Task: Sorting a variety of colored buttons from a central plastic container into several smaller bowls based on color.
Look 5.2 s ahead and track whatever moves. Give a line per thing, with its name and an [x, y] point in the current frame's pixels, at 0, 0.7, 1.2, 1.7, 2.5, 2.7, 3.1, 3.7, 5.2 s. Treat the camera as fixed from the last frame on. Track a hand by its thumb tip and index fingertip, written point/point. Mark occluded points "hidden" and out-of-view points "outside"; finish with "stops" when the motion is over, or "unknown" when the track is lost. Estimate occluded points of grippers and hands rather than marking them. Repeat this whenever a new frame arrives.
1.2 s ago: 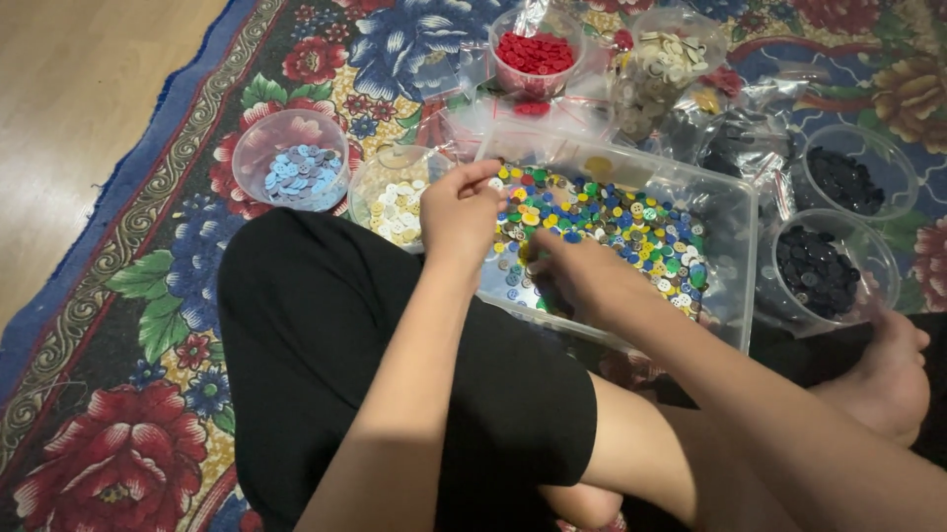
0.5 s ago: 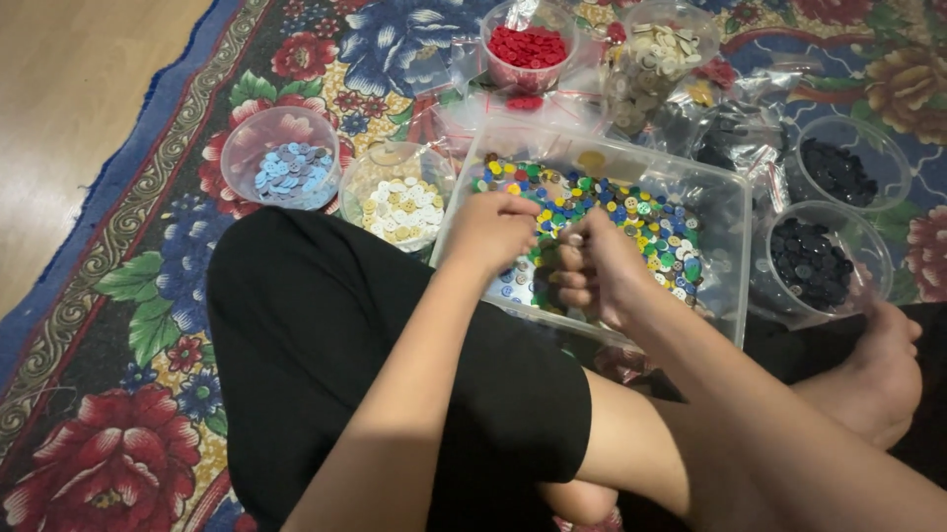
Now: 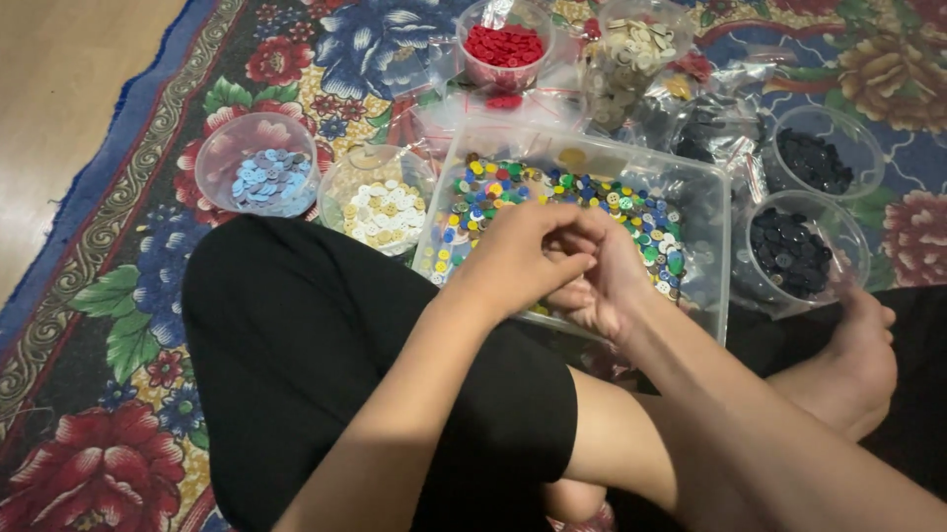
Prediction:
small bunch of white buttons: hidden hidden [614, 237] [636, 236] [622, 229] [619, 228] [626, 225] [637, 221] [609, 213]
left hand: [582, 261]/[595, 240] [581, 233]/[581, 227] [577, 224]/[571, 210] [573, 235]/[575, 229] [559, 238]/[551, 233] [554, 239]/[551, 240] [544, 197]/[544, 208] [531, 213]/[537, 206] [537, 216]/[540, 225]
right hand: [572, 209]/[575, 238] [603, 274]/[605, 266] [615, 244]/[617, 251] [628, 214]/[627, 225] [607, 229]/[595, 240] [608, 236]/[599, 231] [601, 253]/[589, 245] [635, 182]/[638, 214] [608, 213]/[608, 221]

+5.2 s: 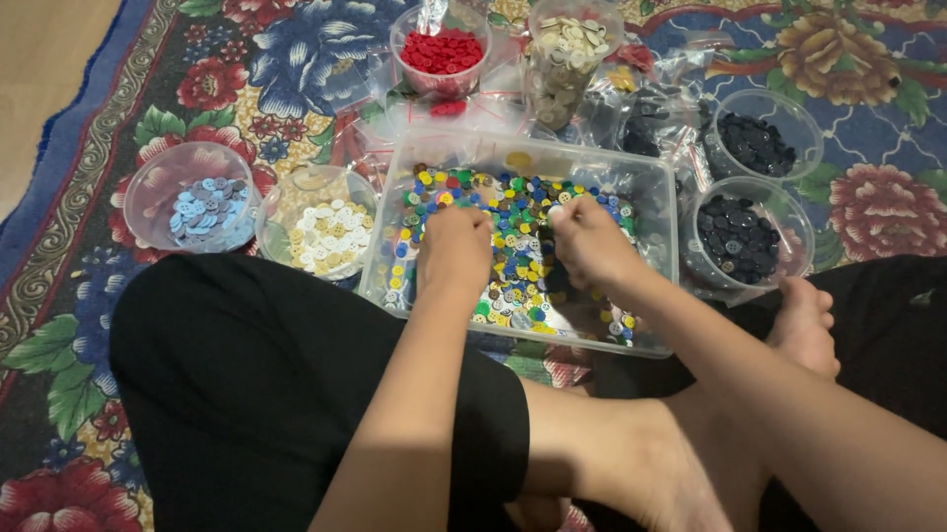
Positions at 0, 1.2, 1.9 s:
left hand: [484, 224]/[490, 232] [478, 212]/[474, 221] [300, 198]/[308, 209]
right hand: [557, 214]/[559, 222] [562, 206]/[559, 213] [285, 178]/[296, 185]

